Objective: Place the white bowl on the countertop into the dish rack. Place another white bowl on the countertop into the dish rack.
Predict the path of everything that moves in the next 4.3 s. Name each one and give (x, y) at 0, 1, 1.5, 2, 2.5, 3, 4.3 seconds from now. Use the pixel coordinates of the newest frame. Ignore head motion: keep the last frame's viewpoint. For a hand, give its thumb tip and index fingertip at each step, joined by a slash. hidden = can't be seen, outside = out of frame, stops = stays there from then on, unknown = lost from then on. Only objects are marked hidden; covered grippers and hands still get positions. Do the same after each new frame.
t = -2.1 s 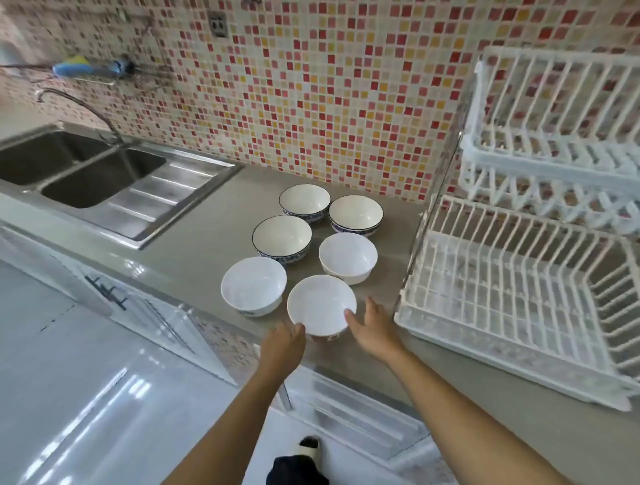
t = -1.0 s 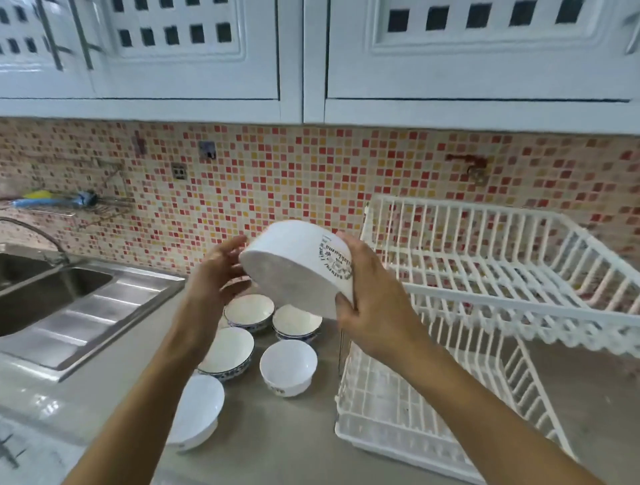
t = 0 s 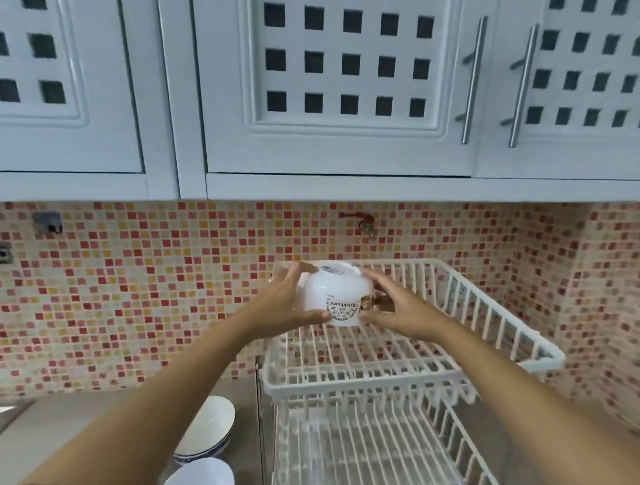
white cartoon-print bowl: (338, 294) (333, 320) (327, 326) stops
white cartoon-print bowl: outside outside outside outside outside outside (336, 302)
left hand: (332, 319)/(317, 269) (319, 343)/(319, 289) (275, 280)/(269, 260) (15, 437)/(9, 425) outside outside (334, 326)/(320, 284)
right hand: (354, 315)/(357, 267) (351, 343)/(343, 289) (325, 309)/(307, 259) (82, 434)/(95, 380) outside outside/(57, 460) (348, 324)/(340, 283)

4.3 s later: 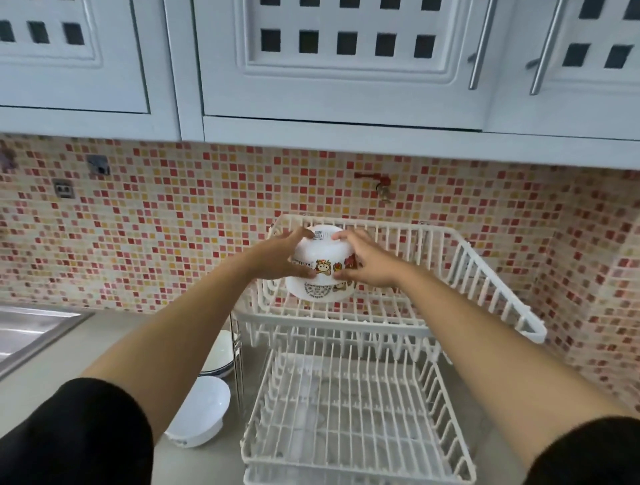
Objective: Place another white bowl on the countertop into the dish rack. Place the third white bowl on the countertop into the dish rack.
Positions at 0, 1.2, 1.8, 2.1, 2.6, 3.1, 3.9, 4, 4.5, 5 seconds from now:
white cartoon-print bowl: (323, 254) (302, 264) stops
white cartoon-print bowl: (198, 411) (198, 411) (198, 408) (203, 409) (156, 273) (220, 167) (317, 270) (316, 271) (323, 273) (323, 275)
left hand: (316, 275)/(312, 236) (109, 266)/(101, 263) (168, 411)/(158, 425) (163, 431)/(159, 429) (119, 287)/(113, 268) (173, 189)/(183, 155) (300, 307)/(303, 240) (300, 310)/(303, 242) (299, 306)/(306, 241) (172, 219)/(172, 188)
right hand: (330, 275)/(331, 237) (137, 278)/(167, 251) (207, 400)/(236, 397) (212, 424)/(227, 414) (178, 292)/(188, 259) (272, 198)/(251, 126) (333, 308)/(336, 235) (334, 308)/(336, 236) (353, 309)/(345, 237) (222, 214)/(231, 169)

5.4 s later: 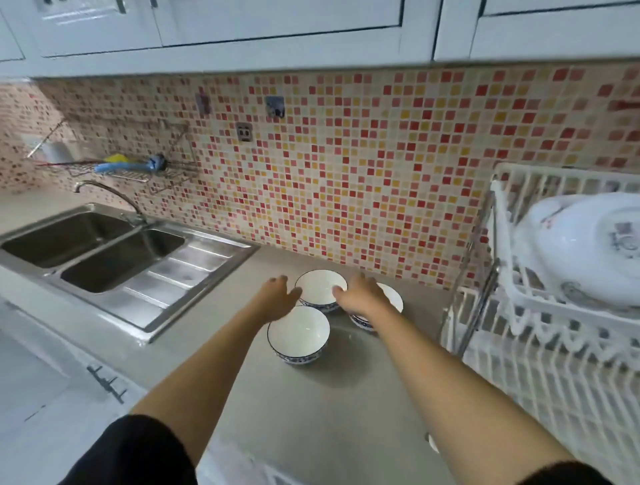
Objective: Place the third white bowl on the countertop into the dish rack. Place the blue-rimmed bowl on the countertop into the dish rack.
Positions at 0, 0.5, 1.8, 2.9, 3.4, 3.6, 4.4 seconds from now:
blue-rimmed floral bowl: (298, 335) (297, 333) outside outside outside outside outside
left hand: (298, 288)/(282, 280) (274, 345)/(266, 340) outside outside outside outside (507, 162)/(515, 149)
right hand: (332, 286)/(355, 278) (310, 348)/(319, 341) outside outside outside outside (573, 177)/(560, 154)

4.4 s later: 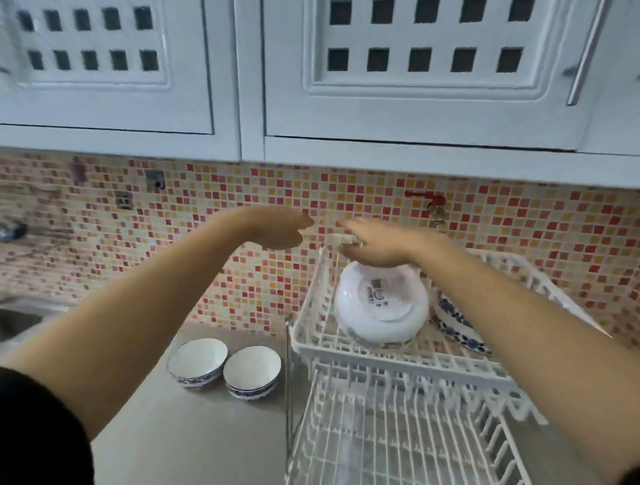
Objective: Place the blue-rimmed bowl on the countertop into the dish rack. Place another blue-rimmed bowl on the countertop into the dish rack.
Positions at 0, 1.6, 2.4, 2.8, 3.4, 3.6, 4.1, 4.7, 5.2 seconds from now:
blue-rimmed patterned bowl: (252, 372) (240, 372) (162, 217) (313, 155) (525, 210) (526, 250) (509, 292) (502, 303) (508, 311)
left hand: (300, 235)/(314, 225) (210, 381)/(210, 383) (112, 192)/(136, 191) (221, 86)/(297, 130) (503, 219)/(496, 177) (502, 269)/(491, 223) (479, 318)/(475, 265) (478, 326)/(475, 273) (390, 224)/(378, 205)
right hand: (333, 247)/(336, 230) (252, 400)/(257, 386) (211, 215)/(205, 188) (376, 169)/(373, 116) (534, 271)/(543, 184) (554, 278)/(536, 213) (517, 331)/(505, 261) (513, 335)/(495, 265) (414, 242)/(413, 211)

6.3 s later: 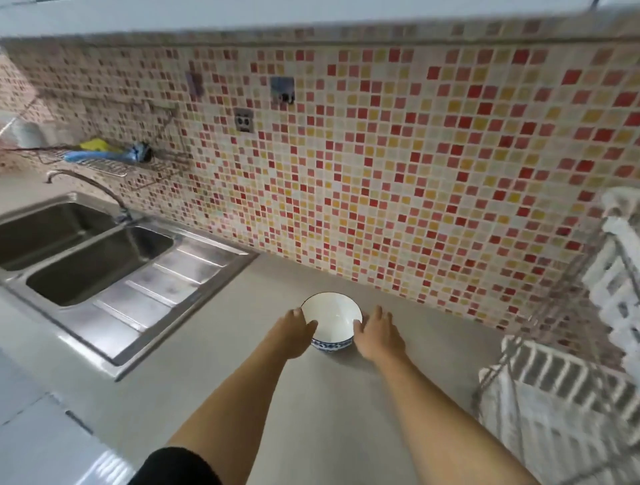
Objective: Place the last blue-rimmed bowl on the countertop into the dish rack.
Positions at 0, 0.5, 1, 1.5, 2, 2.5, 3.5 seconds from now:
blue-rimmed floral bowl: (331, 320) (330, 319) (318, 294) (420, 111) hidden hidden outside
left hand: (313, 320)/(298, 317) (308, 335)/(298, 325) (277, 287)/(279, 280) (290, 99)/(312, 49) unknown
right hand: (356, 319)/(378, 309) (344, 337)/(353, 336) (352, 304)/(356, 284) (519, 161)/outside unknown

